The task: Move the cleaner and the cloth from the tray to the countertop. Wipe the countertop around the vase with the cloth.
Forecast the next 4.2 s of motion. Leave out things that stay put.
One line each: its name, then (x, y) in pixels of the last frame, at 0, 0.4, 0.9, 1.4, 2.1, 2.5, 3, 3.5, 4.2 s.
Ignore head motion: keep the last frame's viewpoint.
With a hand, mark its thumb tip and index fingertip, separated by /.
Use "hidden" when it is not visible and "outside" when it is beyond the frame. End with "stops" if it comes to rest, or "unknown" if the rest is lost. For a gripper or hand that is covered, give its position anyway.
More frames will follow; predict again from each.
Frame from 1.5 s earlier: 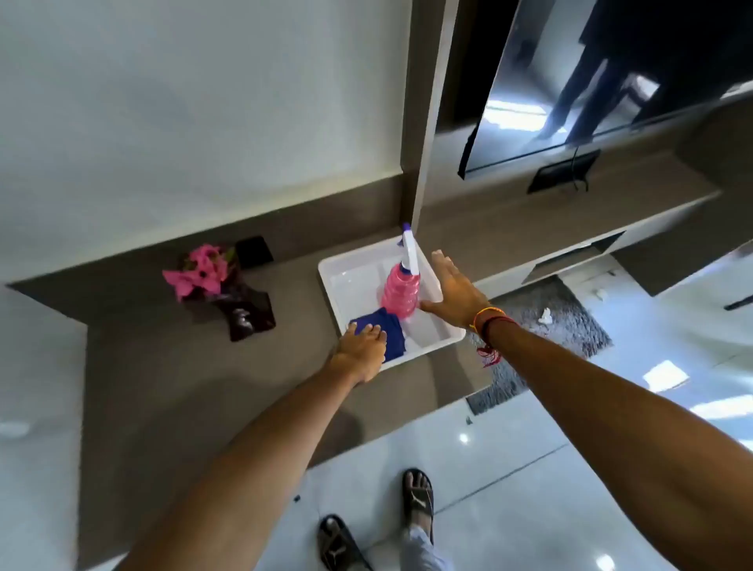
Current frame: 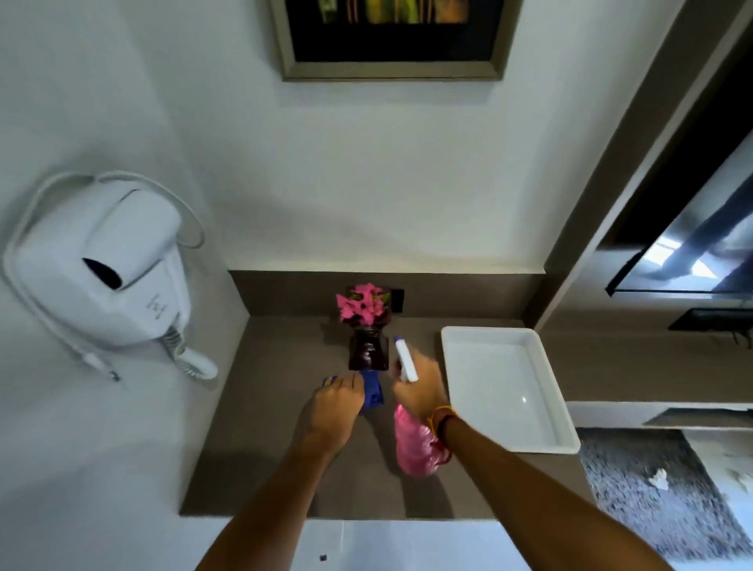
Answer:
pink spray bottle: (415, 424) (385, 446) (464, 363) (510, 370) (499, 383) stops
blue cloth: (371, 390) (344, 394) (400, 382) (435, 376) (395, 388) (355, 381) (340, 353) (372, 339) (368, 355)
left hand: (347, 427)/(350, 401) (323, 408)/(328, 386) (373, 398)/(380, 381) (415, 387)/(419, 366) (390, 388)/(390, 391) (358, 376)/(353, 376) (343, 358)/(335, 353) (379, 355)/(356, 334) (369, 362)/(357, 349)
right hand: (401, 382)/(398, 372) (367, 396)/(367, 392) (462, 336)/(465, 318) (505, 339)/(514, 328) (436, 357)/(450, 369) (383, 326)/(386, 284) (376, 329)/(386, 284) (373, 333)/(388, 302) (373, 331)/(387, 302)

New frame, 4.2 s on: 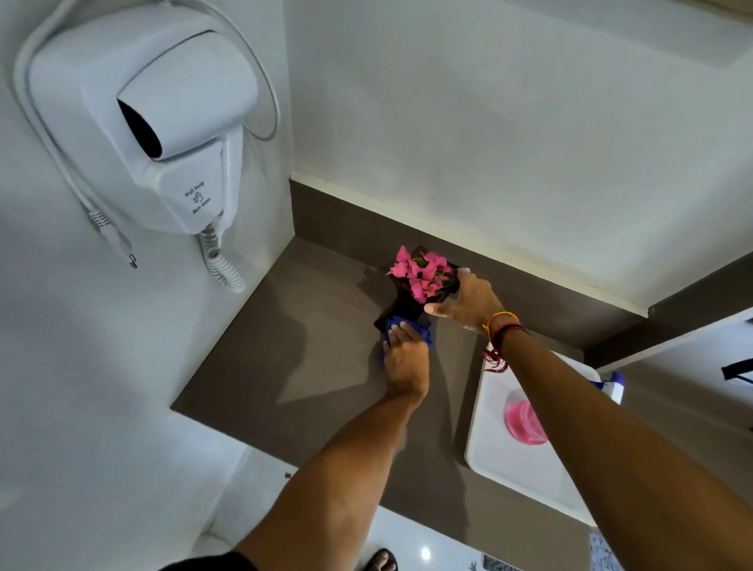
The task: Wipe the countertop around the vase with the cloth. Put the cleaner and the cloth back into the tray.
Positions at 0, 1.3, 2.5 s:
blue cloth: (407, 330) (385, 319) (415, 370)
left hand: (406, 339)/(397, 319) (380, 333)/(382, 302) (404, 372)/(415, 364)
right hand: (425, 310)/(452, 282) (433, 309)/(452, 279) (443, 303)/(484, 263)

